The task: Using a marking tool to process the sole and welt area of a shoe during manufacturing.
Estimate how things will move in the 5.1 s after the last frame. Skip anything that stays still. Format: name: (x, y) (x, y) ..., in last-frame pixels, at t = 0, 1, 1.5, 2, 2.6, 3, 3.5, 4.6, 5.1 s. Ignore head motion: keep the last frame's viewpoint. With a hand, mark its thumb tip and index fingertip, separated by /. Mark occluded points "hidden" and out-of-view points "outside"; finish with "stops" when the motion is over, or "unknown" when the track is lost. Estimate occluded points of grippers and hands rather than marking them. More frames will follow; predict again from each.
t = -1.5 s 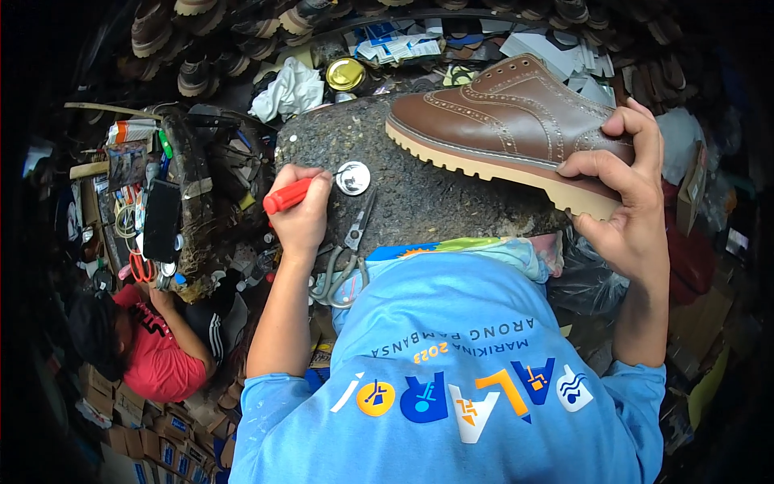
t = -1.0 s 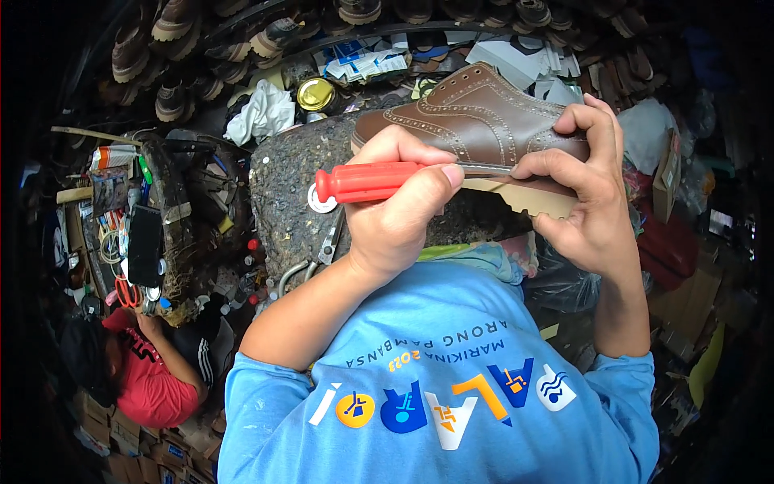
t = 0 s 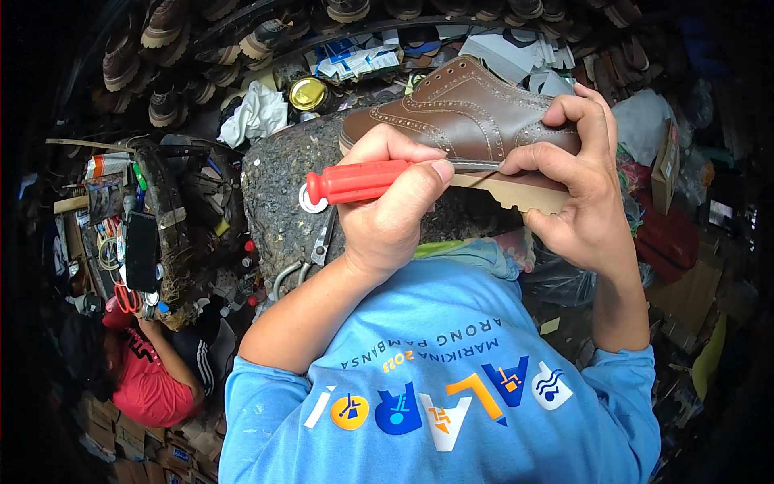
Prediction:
red-handled screwdriver tool: (381, 180) (363, 181) (346, 177) (378, 185) (369, 187) (256, 218) (254, 221) (387, 180) (381, 178)
left hand: (435, 166)/(426, 164) (418, 167)/(411, 169) (396, 164)/(389, 162) (433, 172)/(426, 167) (421, 170)/(412, 167) (282, 194)/(279, 197) (285, 194)/(281, 195) (444, 169)/(435, 170) (440, 167)/(435, 170)
right hand: (540, 209)/(530, 165) (541, 210)/(529, 167) (543, 203)/(530, 162) (541, 204)/(535, 138) (542, 204)/(533, 145) (541, 201)/(541, 145) (541, 202)/(544, 151) (539, 201)/(538, 154) (541, 202)/(538, 154)

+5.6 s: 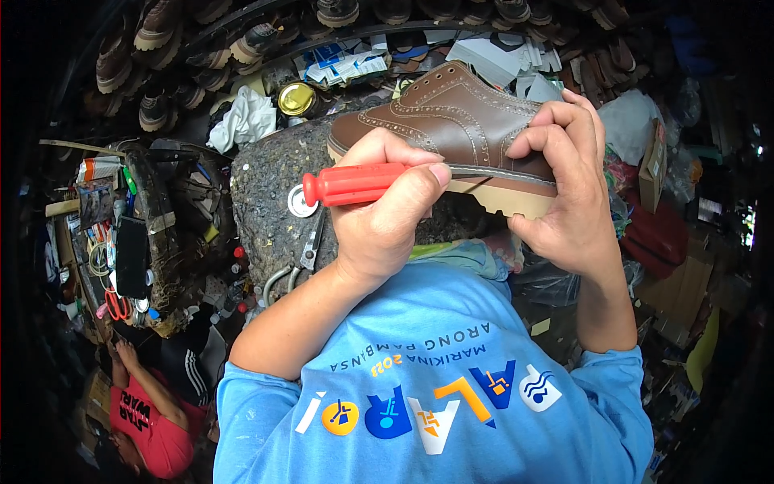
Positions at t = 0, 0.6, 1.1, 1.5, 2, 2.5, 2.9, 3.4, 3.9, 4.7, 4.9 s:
brown leather brogue shoe: (452, 129) (452, 131) (451, 131) (452, 130) (450, 111) (641, 99) (443, 161) (429, 134) stops
red-handled screwdriver tool: (377, 183) (375, 183) (346, 184) (326, 183) (273, 185) (180, 217) (194, 229) (204, 241) (216, 235) (233, 230) (221, 233)
left hand: (435, 169)/(426, 170) (428, 170)/(419, 168) (395, 164)/(394, 164) (368, 167)/(368, 167) (285, 172)/(293, 167) (173, 216)/(182, 200) (185, 228)/(199, 228) (200, 234)/(211, 234) (213, 228)/(223, 226) (233, 225)/(239, 224) (227, 222)/(233, 222)
right hand: (528, 200)/(526, 153) (529, 201)/(526, 152) (528, 203)/(525, 152) (539, 201)/(531, 116) (495, 182)/(529, 98) (664, 173)/outside (356, 93)/(360, 75) (337, 105)/(327, 108) (334, 99)/(327, 102) (338, 95)/(355, 65) (366, 97)/(397, 79)

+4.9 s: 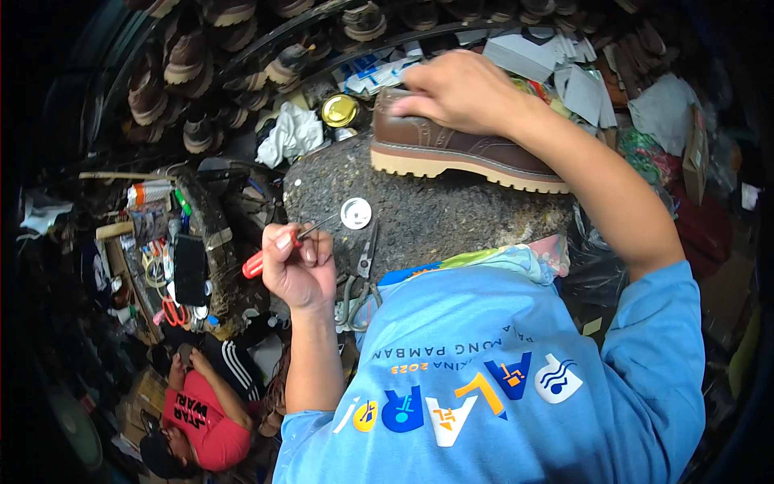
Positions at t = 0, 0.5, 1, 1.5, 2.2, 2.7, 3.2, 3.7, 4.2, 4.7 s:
brown leather brogue shoe: (469, 148) (455, 148) (490, 140) (493, 131) (486, 133) (488, 133) (490, 134) (480, 135) stops
red-handled screwdriver tool: (278, 249) (310, 237) (318, 236) (372, 203) (435, 177) (442, 179) (432, 172) (300, 222) (297, 234) (310, 228)
left hand: (284, 240)/(289, 239) (329, 217)/(324, 221) (334, 219)/(328, 220) (397, 193)/(398, 178) (474, 176)/(470, 175) (482, 178)/(478, 175) (467, 170)/(464, 169) (322, 198)/(318, 204) (319, 216)/(317, 219) (338, 207)/(332, 211)
right hand: (404, 114)/(432, 93) (497, 250)/(478, 167) (573, 227)/(566, 159) (546, 207)/(556, 175) (539, 209)/(549, 191) stops

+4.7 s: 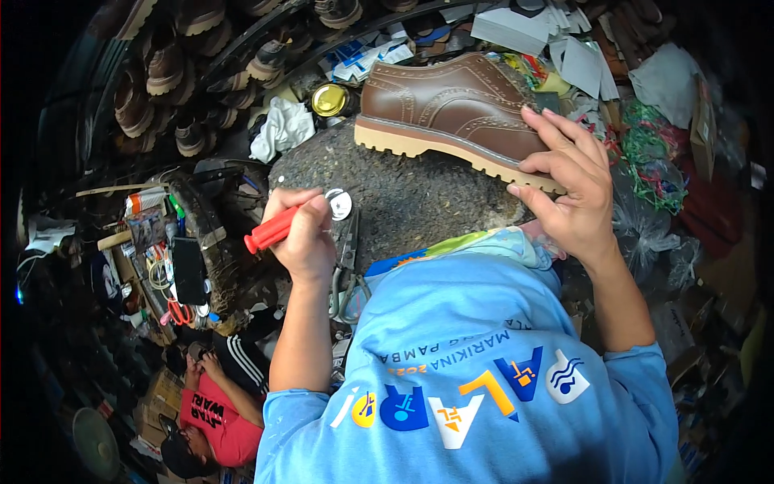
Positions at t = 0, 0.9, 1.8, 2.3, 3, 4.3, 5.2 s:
red-handled screwdriver tool: (288, 223) (406, 158) (373, 163) (297, 242) (270, 246) (302, 225) (387, 163)
left hand: (314, 199)/(309, 204) (447, 150)/(442, 155) (411, 154)/(403, 157) (318, 222)/(321, 229) (279, 215)/(292, 215) (320, 207)/(317, 212) (437, 154)/(427, 156)
right hand: (528, 187)/(538, 173) (529, 186)/(534, 173) (530, 187)/(532, 170) (521, 188)/(526, 169) (499, 181)/(502, 170) (538, 189)/(541, 169) (528, 185)/(529, 156)

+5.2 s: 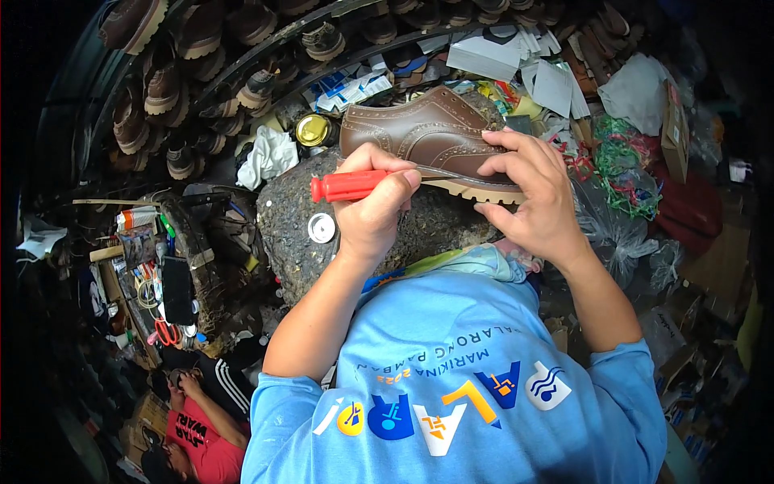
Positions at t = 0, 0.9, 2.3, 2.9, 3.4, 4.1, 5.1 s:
red-handled screwdriver tool: (365, 184) (366, 184) (358, 181) (347, 179) (268, 246) (277, 243) (374, 190)
left hand: (410, 175)/(401, 177) (408, 174)/(400, 177) (397, 170)/(389, 169) (385, 161)/(380, 165) (286, 225)/(284, 230) (304, 220)/(301, 221) (412, 181)/(404, 183)
right hand: (496, 200)/(494, 172) (491, 199)/(484, 180) (490, 201)/(481, 180) (490, 200)/(478, 178) (490, 202)/(479, 181) (489, 200)/(478, 181) (479, 198)/(471, 179)

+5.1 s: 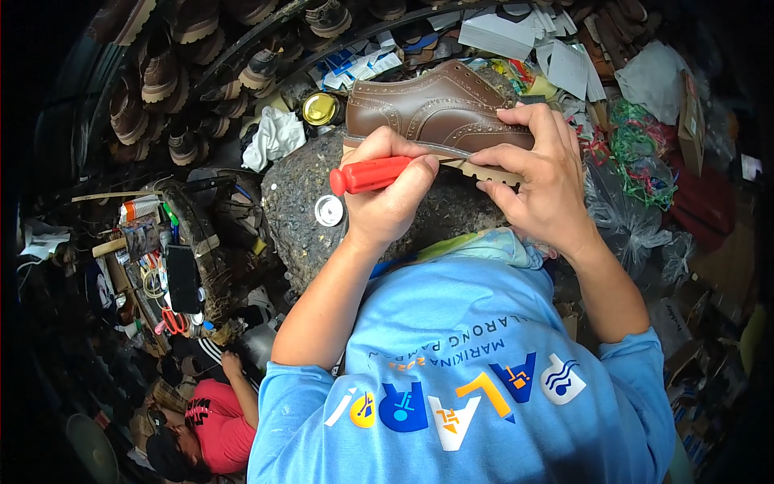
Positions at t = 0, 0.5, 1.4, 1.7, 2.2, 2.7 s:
red-handled screwdriver tool: (385, 172) (351, 173) (285, 228) (309, 214) (378, 178) (375, 176)
left hand: (426, 163)/(417, 164) (392, 160)/(384, 159) (305, 213)/(303, 215) (349, 189)/(342, 188) (421, 163)/(411, 162) (421, 159)/(410, 166)

